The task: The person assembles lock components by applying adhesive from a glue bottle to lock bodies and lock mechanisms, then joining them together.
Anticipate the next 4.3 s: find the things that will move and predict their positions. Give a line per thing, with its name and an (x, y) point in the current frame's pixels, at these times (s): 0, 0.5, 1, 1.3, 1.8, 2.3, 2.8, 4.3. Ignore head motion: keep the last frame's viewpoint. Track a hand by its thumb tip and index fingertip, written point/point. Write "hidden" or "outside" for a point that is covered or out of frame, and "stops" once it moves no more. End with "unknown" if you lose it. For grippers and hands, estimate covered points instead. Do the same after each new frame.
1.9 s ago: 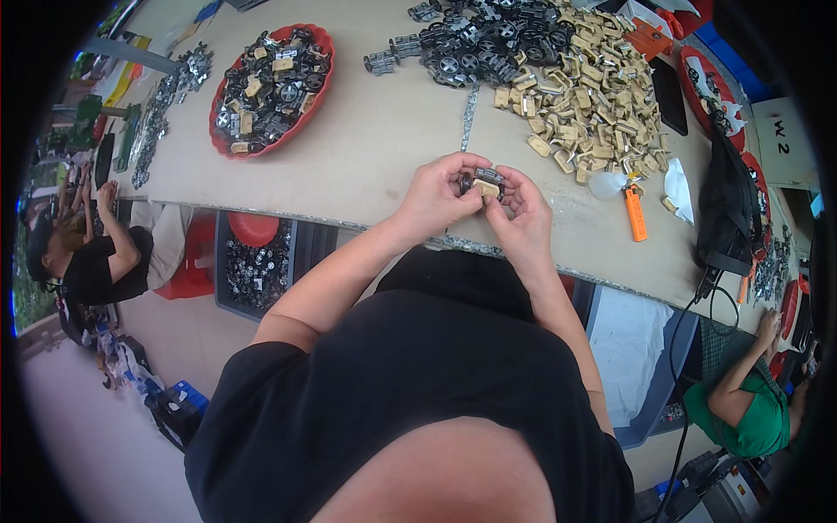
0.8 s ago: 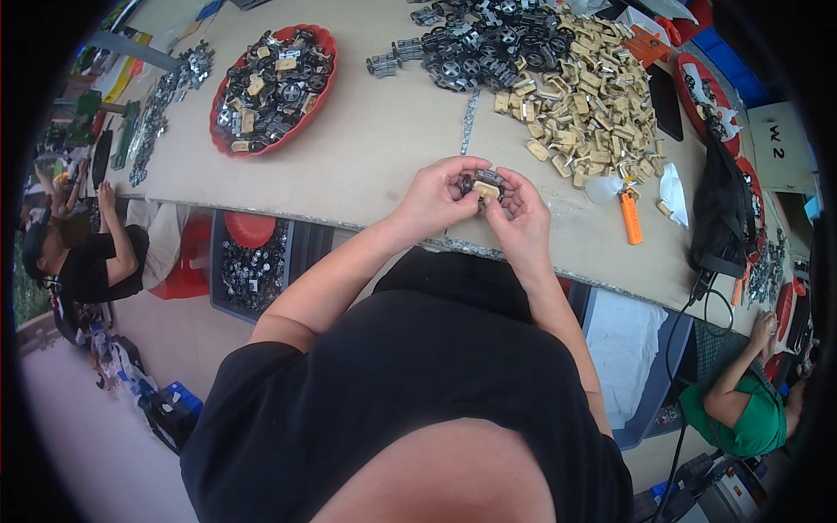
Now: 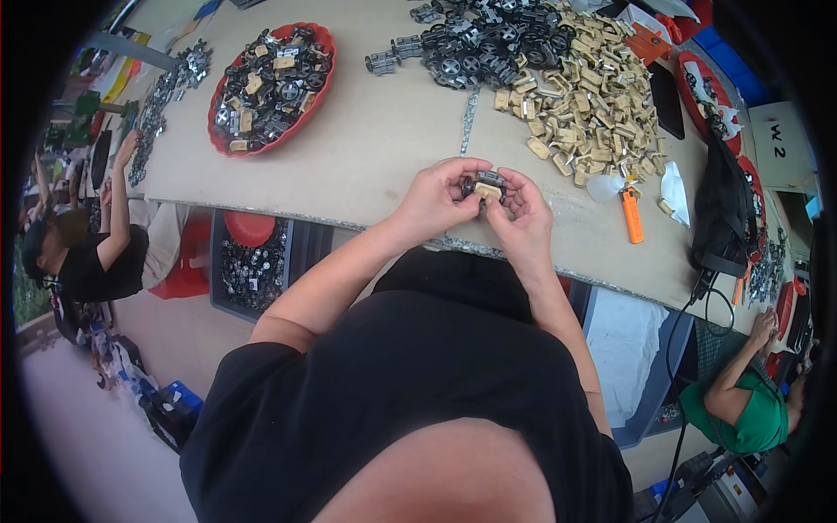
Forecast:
assembled gold and black lock: (487, 188) (487, 198) (482, 193) (483, 183) (484, 185) (485, 186) (482, 185) (258, 106)
left hand: (479, 201)/(491, 171) (478, 177)/(487, 168) (481, 171)/(488, 177) (480, 189)/(489, 172) (481, 196)/(489, 173) (480, 198)/(489, 173) (479, 195)/(487, 172) (258, 107)/(246, 92)
right hand: (491, 197)/(501, 172) (502, 183)/(496, 188) (502, 182)/(496, 187) (490, 194)/(497, 173) (492, 194)/(499, 174) (491, 196)/(502, 172) stops

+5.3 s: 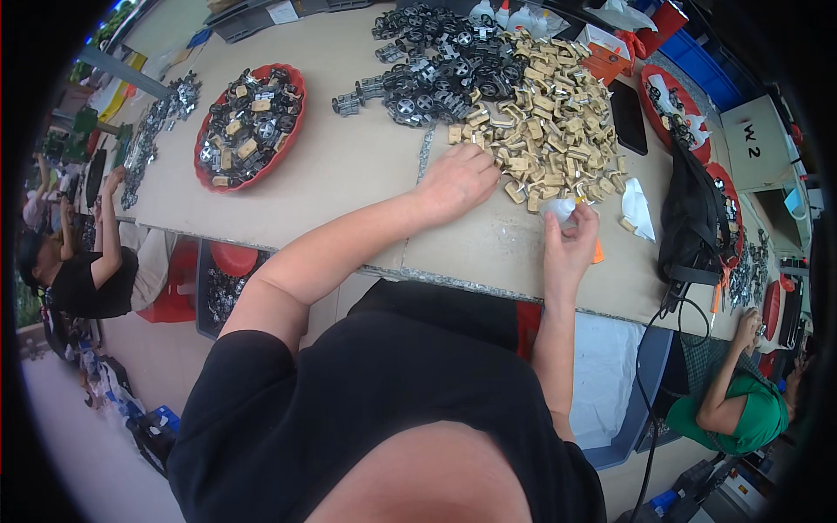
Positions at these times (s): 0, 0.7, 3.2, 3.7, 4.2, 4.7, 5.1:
white glue bottle with yellow nozzle: (560, 211) (545, 210) (508, 221) stops
gold lock body: hidden (466, 183) (454, 202) stops
left hand: (491, 187)/(497, 178) (463, 177)/(473, 176) (452, 211)/(460, 195) stops
right hand: (553, 217)/(577, 206) (548, 219)/(553, 204) (499, 224)/(513, 215) stops

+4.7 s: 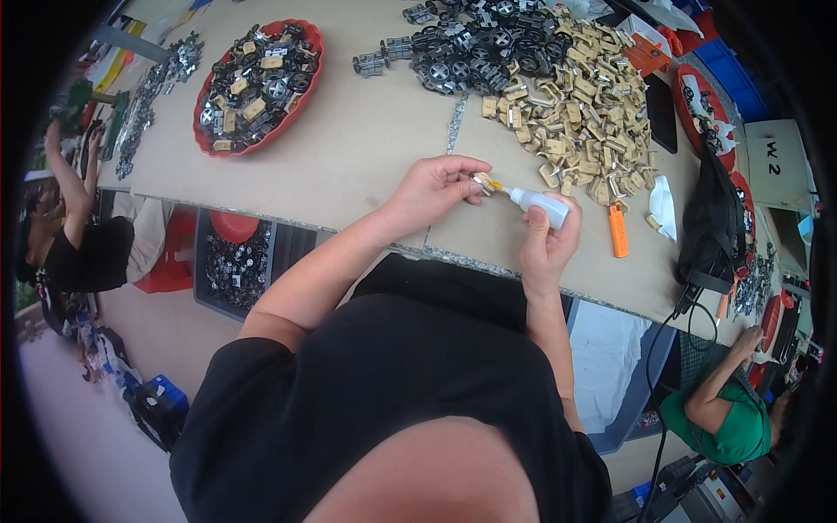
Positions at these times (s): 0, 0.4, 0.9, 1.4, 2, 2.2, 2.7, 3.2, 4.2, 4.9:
white glue bottle with yellow nozzle: (543, 207) (543, 207) (552, 206) (596, 196) stops
gold lock body: (484, 182) (481, 179) (481, 177) (487, 179) (529, 198) (524, 201) (535, 201) (526, 201) (504, 199) (489, 201)
black metal lock mechanism: (368, 63) (368, 63) (368, 63) (368, 63) (368, 63) (368, 63) (370, 59) (398, 115) (486, 214) (476, 199)
left hand: (479, 189)/(491, 173) (477, 187)/(488, 170) (477, 185)/(486, 168) (482, 186)/(491, 171) (519, 202)/(534, 189) (514, 202)/(530, 191) (407, 87)/(406, 64) (405, 131)/(396, 98) (482, 225)/(494, 201) (469, 208)/(490, 178)
right hand: (534, 209)/(546, 199) (534, 209)/(547, 200) (545, 207)/(555, 198) (593, 202)/(608, 194) (547, 211)/(529, 196) (544, 213)/(514, 194) (560, 214)/(525, 192) (546, 216)/(527, 191) (517, 212)/(511, 188) (499, 220)/(497, 189)

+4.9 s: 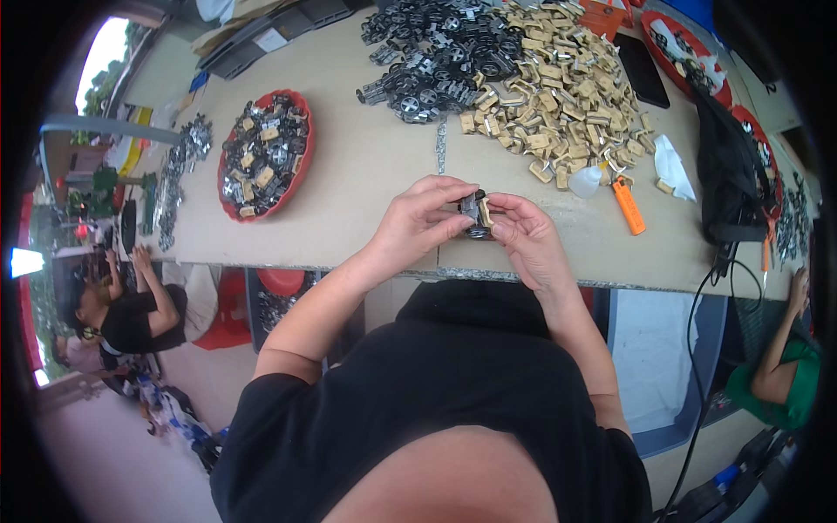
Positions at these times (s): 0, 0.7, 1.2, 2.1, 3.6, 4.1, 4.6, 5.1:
gold lock body: (485, 212) (477, 207) (472, 205) (469, 215) (458, 235) (460, 233) (466, 212) (485, 219)
black metal lock mechanism: (472, 213) (465, 208) (460, 206) (459, 215) (453, 238) (454, 235) (464, 224) (487, 210)
left hand: (466, 223)/(478, 190) (456, 220)/(473, 193) (457, 217)/(470, 190) (459, 228)/(460, 204) (442, 244)/(452, 226) (444, 240)/(449, 228) (440, 234)/(450, 218) (457, 234)/(469, 230)
right hand: (498, 227)/(492, 198) (486, 224)/(485, 199) (478, 219)/(474, 204) (460, 236)/(466, 209) (464, 250)/(466, 233) (466, 248)/(467, 232) (477, 228)/(477, 207) (485, 227)/(479, 213)

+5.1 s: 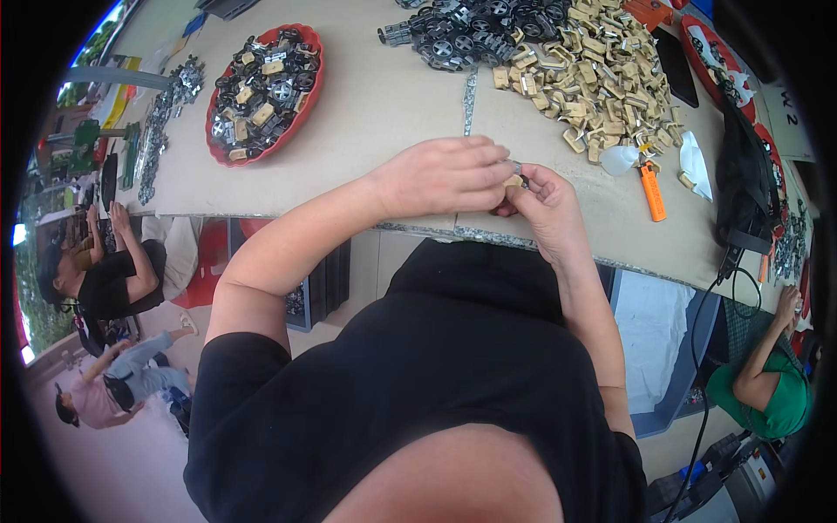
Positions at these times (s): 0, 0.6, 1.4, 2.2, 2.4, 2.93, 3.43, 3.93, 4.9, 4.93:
black metal lock mechanism: (515, 171) (503, 177) (504, 176) (504, 174) (502, 172) (500, 173) (503, 167) (507, 186) (504, 178) (504, 179)
left hand: (481, 193)/(498, 190) (497, 198)/(507, 171) (498, 194)/(506, 168) (497, 192)/(507, 165) (497, 191)/(506, 166) (496, 188)/(503, 166) (501, 176)/(506, 162) (504, 153)/(508, 176) (500, 193)/(508, 179) (499, 193)/(507, 180)
right hand: (510, 189)/(504, 174) (510, 197)/(512, 168) (513, 189)/(515, 166) (510, 189)/(516, 161) (509, 188)/(514, 161) (506, 190)/(513, 161) (511, 183)/(514, 162) (528, 165)/(508, 180) (516, 187)/(519, 166) (516, 187)/(519, 166)

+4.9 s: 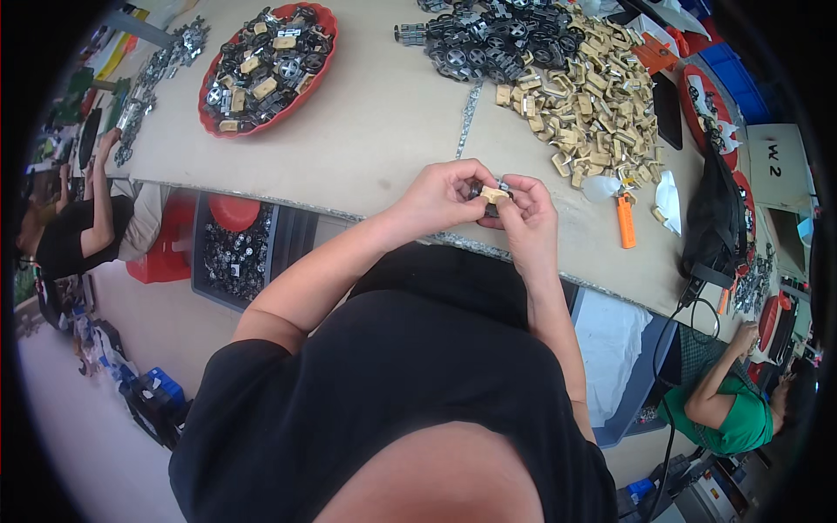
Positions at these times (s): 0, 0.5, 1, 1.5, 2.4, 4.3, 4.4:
gold lock body: (494, 195) (495, 196) (494, 197) (505, 199) (448, 141) hidden hidden
black metal lock mechanism: (490, 191) (491, 192) (491, 192) (497, 191) (441, 137) hidden hidden
left hand: (483, 204)/(493, 193) (487, 206)/(495, 197) (485, 205)/(493, 198) (501, 206)/(501, 197) (443, 157)/(439, 126) (525, 147)/(521, 141) (522, 150)/(521, 147)
right hand: (501, 200)/(506, 181) (499, 202)/(508, 182) (498, 204)/(508, 182) (503, 205)/(516, 184) (517, 198)/(524, 177) (602, 201)/(611, 188) (600, 202)/(606, 187)

